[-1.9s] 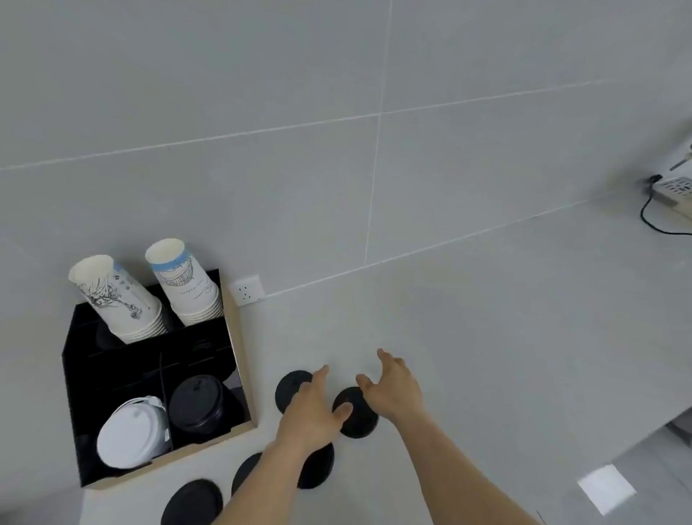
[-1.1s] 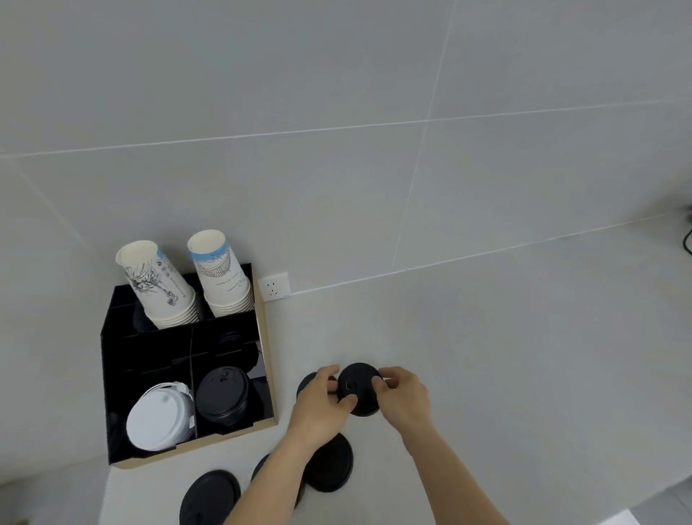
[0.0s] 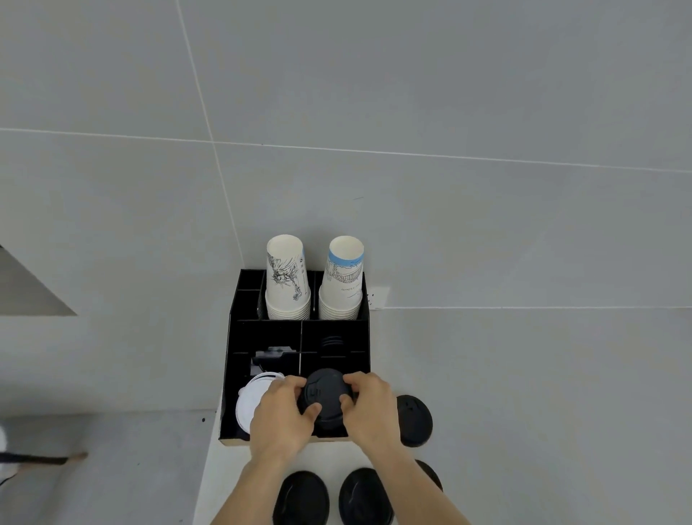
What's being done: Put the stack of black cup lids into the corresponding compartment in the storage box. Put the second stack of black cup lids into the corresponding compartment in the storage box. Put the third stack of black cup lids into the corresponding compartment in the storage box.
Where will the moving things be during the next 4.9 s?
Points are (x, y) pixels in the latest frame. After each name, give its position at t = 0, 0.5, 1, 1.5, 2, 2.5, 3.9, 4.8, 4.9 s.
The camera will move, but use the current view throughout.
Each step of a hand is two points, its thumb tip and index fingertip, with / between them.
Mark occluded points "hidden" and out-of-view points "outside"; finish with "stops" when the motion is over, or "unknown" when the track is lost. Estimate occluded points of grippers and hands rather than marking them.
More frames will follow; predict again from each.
stack of black cup lids: (327, 396) (330, 397) (347, 402) (347, 402) (347, 402) (347, 402) hidden hidden hidden
stack of black cup lids: (411, 420) (411, 420) (411, 420) (414, 419) (423, 409) (347, 364) (326, 401) stops
left hand: (320, 403)/(309, 381) (321, 404)/(307, 380) (351, 375)/(348, 358) (421, 426)/(404, 400) (428, 415)/(411, 389) (329, 366)/(324, 348) (309, 395)/(298, 376) (298, 519)/(276, 488) (298, 518)/(279, 485)
right hand: (342, 395)/(343, 373) (347, 398)/(349, 378) (403, 375)/(398, 368) (435, 422)/(429, 399) (449, 407)/(447, 398) (368, 357)/(369, 347) (354, 388)/(357, 382) outside/(324, 483) outside/(324, 488)

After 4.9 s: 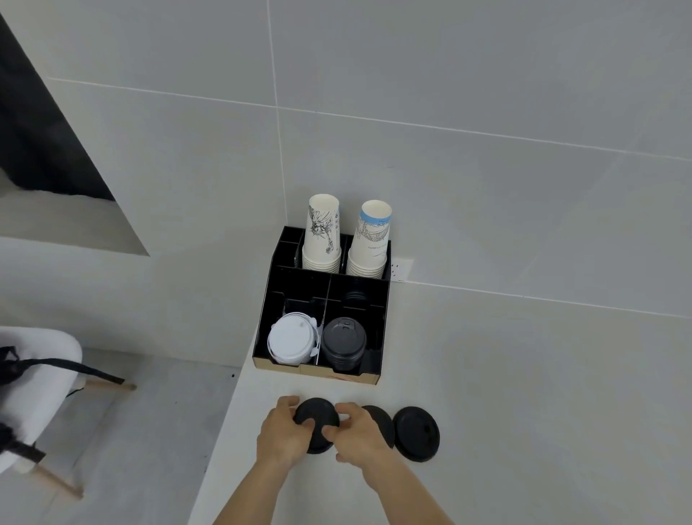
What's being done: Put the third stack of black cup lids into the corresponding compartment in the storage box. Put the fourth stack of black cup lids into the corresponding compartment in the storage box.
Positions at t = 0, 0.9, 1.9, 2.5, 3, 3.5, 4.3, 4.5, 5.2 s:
stack of black cup lids: (316, 424) (346, 334) (345, 335) (345, 336) (345, 336) hidden hidden hidden hidden
stack of black cup lids: (375, 428) (375, 428) (375, 428) (375, 428) (370, 438) (354, 342) (345, 336) stops
left hand: (310, 424)/(297, 400) (333, 334)/(331, 318) (329, 335)/(329, 321) (344, 387)/(344, 382) (363, 434)/(356, 415) (341, 339)/(342, 326) (336, 334)/(333, 317) (336, 335)/(332, 319) (387, 350)/(394, 336)
right hand: (323, 433)/(334, 409) (362, 331)/(365, 319) (360, 332)/(363, 322) (393, 400)/(393, 392) (385, 426)/(388, 413) (376, 337)/(374, 329) (364, 334)/(363, 320) (364, 335)/(363, 321) (433, 362)/(437, 357)

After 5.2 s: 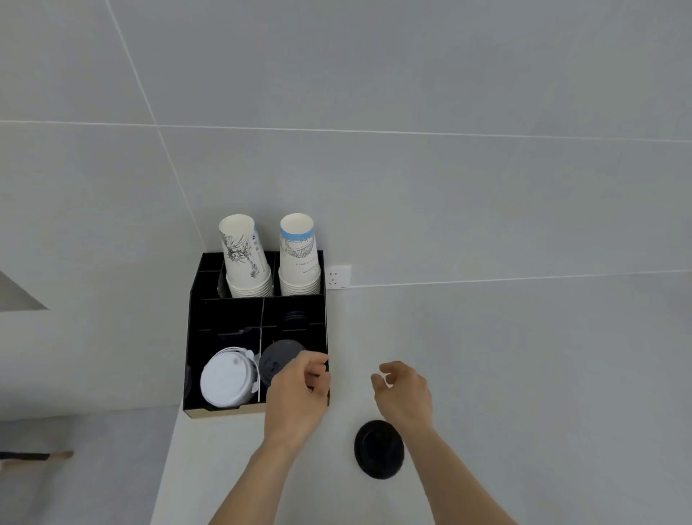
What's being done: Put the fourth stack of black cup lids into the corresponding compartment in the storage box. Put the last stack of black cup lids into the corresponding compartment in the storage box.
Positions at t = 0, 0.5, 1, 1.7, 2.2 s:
stack of black cup lids: (378, 449) (380, 450) (372, 413) (277, 353) (280, 362)
left hand: (325, 375)/(330, 359) (381, 455)/(362, 418) (370, 425)/(360, 391) (261, 352)/(259, 338) (267, 371)/(264, 354)
right hand: (377, 374)/(382, 366) (393, 444)/(404, 424) (391, 413)/(393, 401) (296, 343)/(297, 342) (299, 358)/(294, 354)

